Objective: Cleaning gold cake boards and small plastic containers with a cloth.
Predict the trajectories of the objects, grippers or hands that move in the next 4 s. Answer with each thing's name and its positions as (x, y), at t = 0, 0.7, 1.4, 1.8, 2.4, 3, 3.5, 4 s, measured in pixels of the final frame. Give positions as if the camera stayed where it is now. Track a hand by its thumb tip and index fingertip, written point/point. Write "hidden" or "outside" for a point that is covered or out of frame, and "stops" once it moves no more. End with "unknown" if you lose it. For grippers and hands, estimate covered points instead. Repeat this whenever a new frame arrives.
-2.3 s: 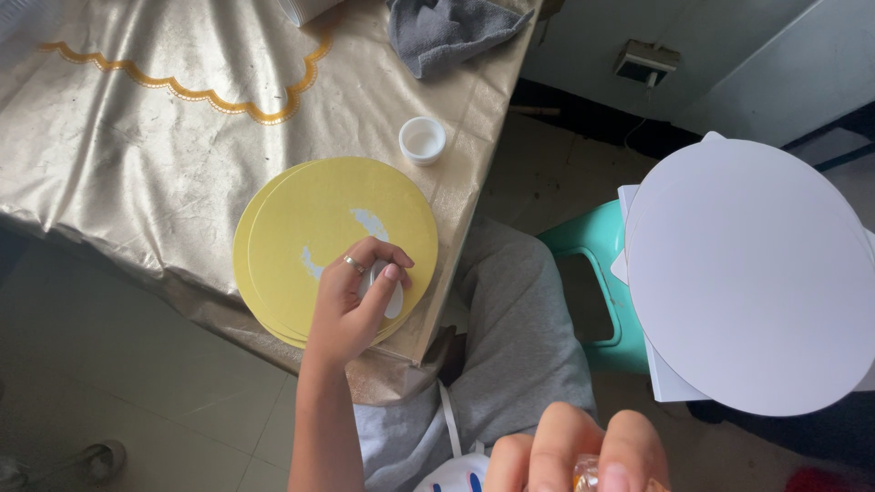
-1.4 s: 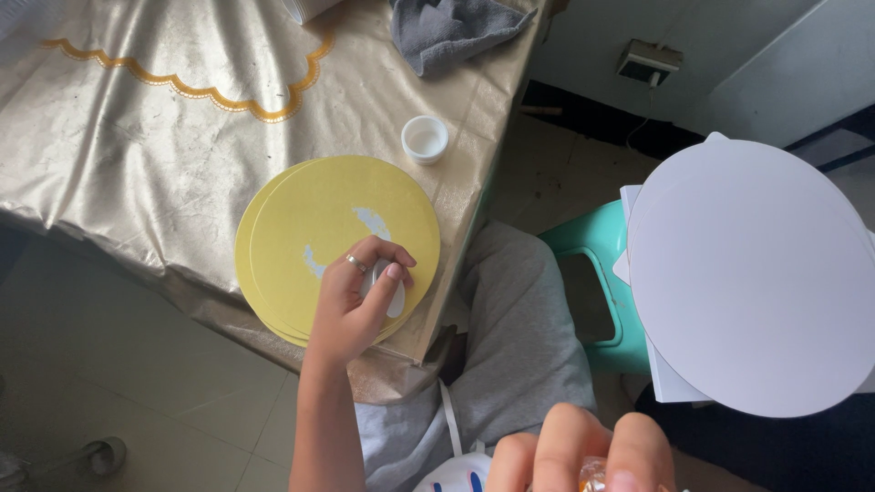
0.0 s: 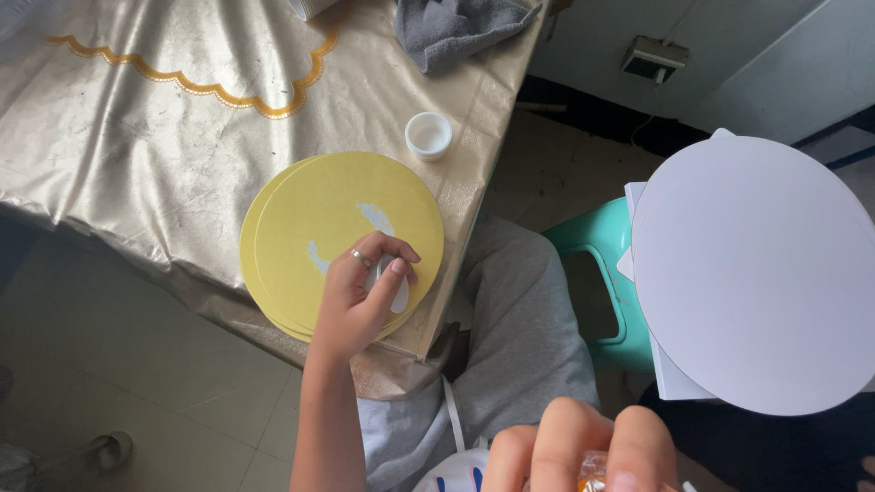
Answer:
clear bottle of orange drink: (593, 474) (603, 474) (606, 473) (630, 478) (621, 468) (802, 377) hidden hidden
right hand: (648, 485)/(619, 476) (629, 475)/(632, 486) outside/(637, 486) (652, 472)/(643, 481) (678, 452)/(646, 456) (821, 452)/(796, 322) (872, 393)/outside outside

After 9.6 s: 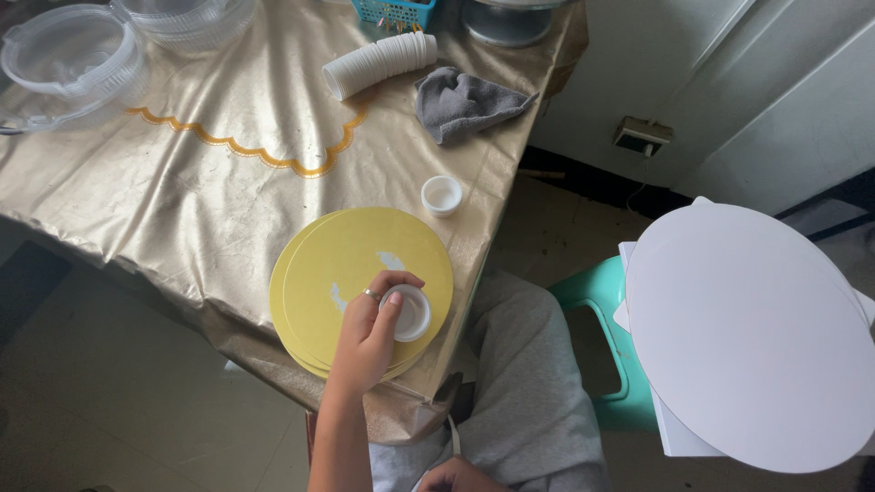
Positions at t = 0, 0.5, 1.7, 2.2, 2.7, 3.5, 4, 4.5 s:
small white plastic container: (406, 313) (408, 315) (388, 319) (388, 317) hidden hidden hidden hidden
grey cleaning cloth: (465, 105) (465, 105) (470, 121) (510, 271) (391, 303) (377, 330) (382, 327) (373, 332)
left hand: (397, 295)/(419, 288) (400, 297)/(419, 290) (368, 285)/(407, 302) (370, 284)/(405, 299) (373, 285)/(398, 273) (385, 283)/(404, 260) (370, 280)/(403, 262) (361, 275)/(396, 259)

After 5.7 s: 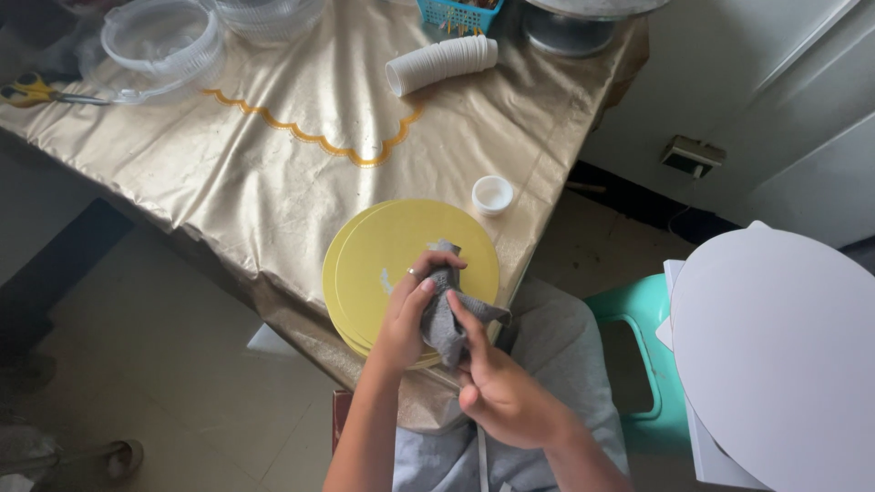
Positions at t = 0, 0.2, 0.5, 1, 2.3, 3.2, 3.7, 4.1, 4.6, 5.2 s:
small white plastic container: hidden hidden (444, 316) (458, 310) (481, 333) (524, 250) (494, 192) (491, 189) (481, 191) (481, 191)
grey cleaning cloth: (451, 309) (469, 296) (500, 301) (498, 304) (508, 348) (522, 285) (505, 226) (504, 222) (506, 224) (488, 222)
left hand: (435, 283)/(459, 267) (456, 286)/(470, 265) (443, 292)/(460, 260) (472, 309)/(471, 253) (488, 319)/(486, 310) (471, 290)/(476, 270) (465, 284)/(475, 277) (445, 274)/(457, 266) (311, 243)/(334, 237) (424, 191)/(409, 195)
right hand: (459, 384)/(464, 298) (451, 366)/(462, 281) (479, 330)/(486, 305) (514, 334)/(483, 307) (485, 355)/(482, 357) (529, 274)/(521, 285) (504, 200)/(498, 215) (499, 196)/(495, 211) (491, 213)/(505, 219) (481, 214)/(499, 185)

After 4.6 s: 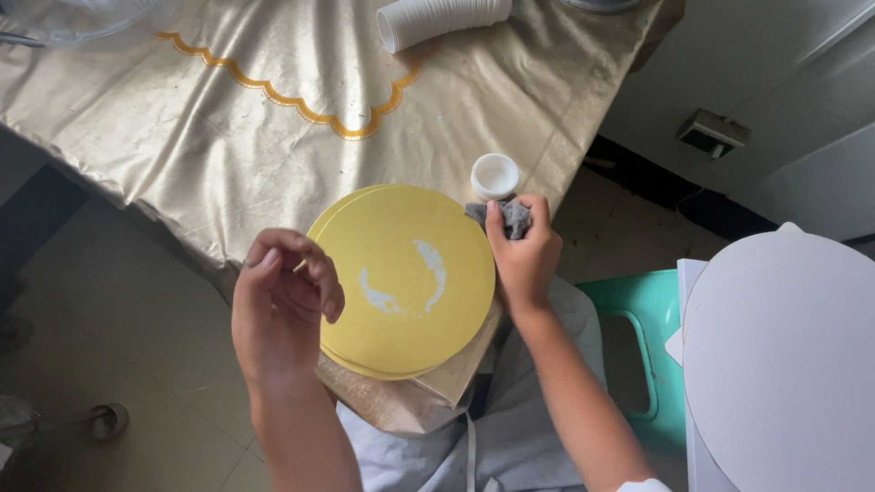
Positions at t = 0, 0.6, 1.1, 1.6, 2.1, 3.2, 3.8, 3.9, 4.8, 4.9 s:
stack of round gold cake boards: (399, 282) (384, 282) (385, 287) (389, 296) (384, 294) (411, 327) (395, 317) (395, 313) (594, 433) (638, 435)
grey cleaning cloth: (506, 217) (484, 216) (483, 217) (481, 215) (487, 215) (511, 269) (513, 303) (514, 304) (718, 406) (777, 400)
left hand: (263, 255)/(292, 247) (411, 176)/(393, 179) (409, 189)/(390, 204) (401, 197)/(386, 209) (276, 236)/(293, 216) (313, 303)/(324, 269) (346, 238)/(327, 236) (350, 224)/(331, 245) (518, 366)/(494, 342) (553, 379)/(534, 348)
right hand: (488, 204)/(505, 211) (477, 204)/(500, 171) (485, 202)/(507, 176) (488, 200)/(503, 181) (507, 197)/(517, 186) (534, 303)/(516, 288) (482, 316)/(488, 302) (480, 319)/(489, 304) (677, 460)/(685, 411) (733, 468)/(751, 410)

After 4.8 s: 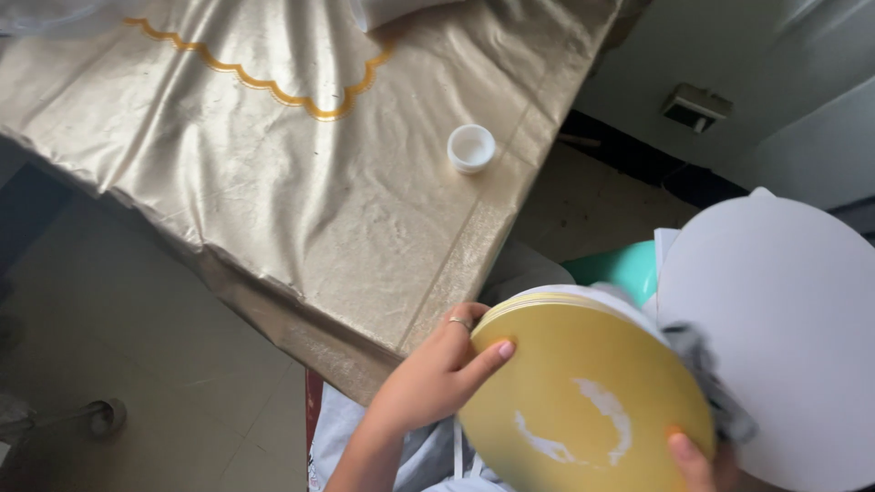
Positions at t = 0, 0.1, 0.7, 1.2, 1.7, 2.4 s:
stack of round gold cake boards: (585, 407) (629, 408) (719, 437) (796, 397) (781, 387) (765, 392)
grey cleaning cloth: (708, 379) (766, 371) (854, 398) outside outside (868, 406)
left hand: (507, 341)/(484, 320) (541, 352)/(524, 325) (645, 364)/(636, 346) (751, 322)/(707, 301) (760, 330)/(688, 295) (746, 326)/(673, 287)
right hand: (668, 432)/(676, 385) (724, 438)/(741, 382) (805, 468)/(811, 447) outside outside (851, 409)/(867, 410)

